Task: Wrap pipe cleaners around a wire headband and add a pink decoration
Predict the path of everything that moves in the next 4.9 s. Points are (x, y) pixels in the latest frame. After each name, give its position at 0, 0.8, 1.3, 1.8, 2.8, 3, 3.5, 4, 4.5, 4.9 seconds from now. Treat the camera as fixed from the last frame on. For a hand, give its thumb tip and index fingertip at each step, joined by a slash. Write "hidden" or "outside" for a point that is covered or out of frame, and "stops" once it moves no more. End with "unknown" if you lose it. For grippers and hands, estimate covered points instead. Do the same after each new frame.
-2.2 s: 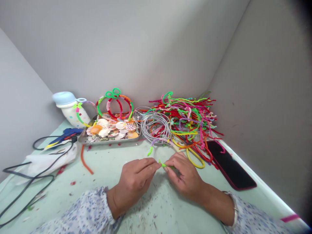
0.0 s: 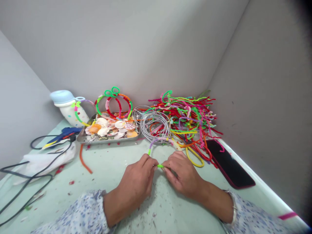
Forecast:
left hand: (154, 168)/(159, 167) (153, 166)/(157, 170) (154, 165)/(156, 172) (153, 170)/(158, 169) (156, 168)/(158, 173) (158, 168)/(156, 175) (159, 167)/(157, 173) (154, 168)/(159, 167) (154, 167)/(158, 167) (156, 171)/(159, 164)

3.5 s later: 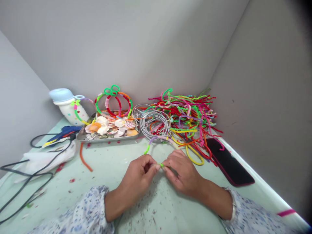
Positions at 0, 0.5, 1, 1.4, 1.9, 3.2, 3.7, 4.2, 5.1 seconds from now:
pipe-cleaner-wrapped wire headband: (163, 138) (164, 138) (164, 138) (164, 139) (164, 140) (155, 124) (155, 126) (154, 127) (143, 121)
left hand: (159, 165)/(157, 171) (154, 166)/(159, 165) (154, 165)/(158, 165) (156, 169)/(159, 162) (153, 159)/(155, 161) (148, 147)/(148, 150) (146, 149)/(146, 151) (147, 150)/(145, 150) (140, 147)/(139, 146)
right hand: (166, 168)/(163, 170) (167, 166)/(164, 167) (166, 167)/(165, 168) (165, 170)/(161, 169) (185, 145)/(183, 139) (170, 150)/(166, 151) (168, 152)/(167, 154) (169, 152)/(164, 152) (167, 139)/(166, 140)

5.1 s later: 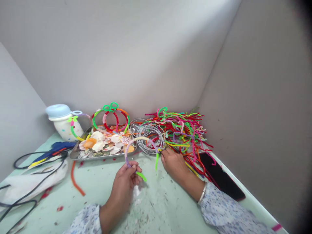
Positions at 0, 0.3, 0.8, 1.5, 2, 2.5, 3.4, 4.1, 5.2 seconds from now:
pipe-cleaner-wrapped wire headband: (141, 138) (141, 138) (141, 138) (139, 138) (142, 135) (145, 126) (144, 125) (144, 128) (148, 132)
left hand: (138, 165)/(137, 164) (138, 165)/(137, 164) (137, 165)/(136, 164) (136, 165)/(135, 163) (140, 163)/(140, 161) (146, 152)/(146, 149) (144, 149)/(144, 145) (144, 151)/(144, 148) (147, 156)/(147, 154)
right hand: (163, 155)/(162, 155) (161, 156)/(161, 155) (165, 153)/(165, 155) (164, 146)/(162, 145) (161, 144)/(164, 146) (164, 142)/(163, 136) (166, 155)/(163, 157) (186, 149)/(184, 150) (187, 141)/(187, 145)

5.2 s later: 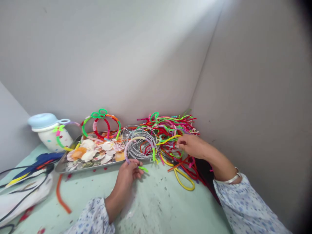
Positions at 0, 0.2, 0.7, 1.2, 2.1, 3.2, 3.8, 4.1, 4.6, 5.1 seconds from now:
right hand: (180, 146)/(179, 149) (180, 153)/(183, 158) (181, 152)/(181, 157) (180, 157)/(178, 160) (180, 150)/(179, 152) (180, 136)/(179, 138) (183, 129)/(181, 132) (187, 126)/(184, 128) (187, 143)/(181, 143) (188, 136)/(181, 137)

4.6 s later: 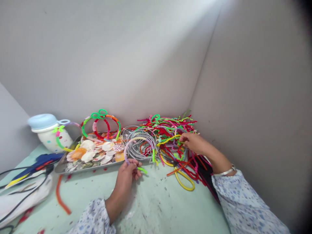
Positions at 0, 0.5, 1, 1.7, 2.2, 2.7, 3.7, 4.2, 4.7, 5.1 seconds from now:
pipe-cleaner-wrapped wire headband: (139, 138) (139, 138) (142, 140) (153, 147) (152, 147) (150, 145) (147, 142) stops
long lime green pipe cleaner: hidden hidden hidden hidden hidden hidden (170, 119) (168, 119) (172, 97) (181, 79)
left hand: (138, 164)/(137, 163) (136, 165)/(136, 163) (139, 167)/(138, 163) (144, 174)/(147, 172) (143, 171)/(146, 171) (143, 170)/(144, 169) (141, 167)/(142, 167) stops
right hand: (187, 143)/(181, 143) (187, 136)/(180, 137) (180, 136)/(181, 140) (155, 132)/(159, 137) (166, 128)/(162, 128) (179, 113)/(180, 111) unknown

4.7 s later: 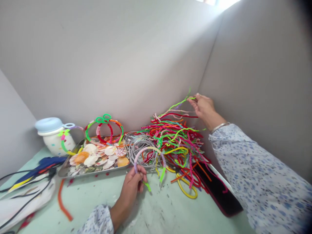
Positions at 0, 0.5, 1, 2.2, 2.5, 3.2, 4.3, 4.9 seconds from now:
pipe-cleaner-wrapped wire headband: (150, 148) (149, 148) (146, 148) (142, 145) (144, 146) (148, 145) (150, 148) (145, 146)
long lime green pipe cleaner: (175, 105) (186, 90) hidden (221, 217) (183, 222) (176, 217) (176, 169) (170, 129)
left hand: (144, 173)/(145, 173) (144, 174)/(145, 173) (141, 171)/(142, 170) (136, 168)/(137, 167) (136, 169)/(138, 168) (141, 168)/(140, 162) (155, 179)/(152, 183) (152, 179)/(149, 184)
right hand: (195, 93)/(192, 94) (209, 82)/(206, 82) unknown

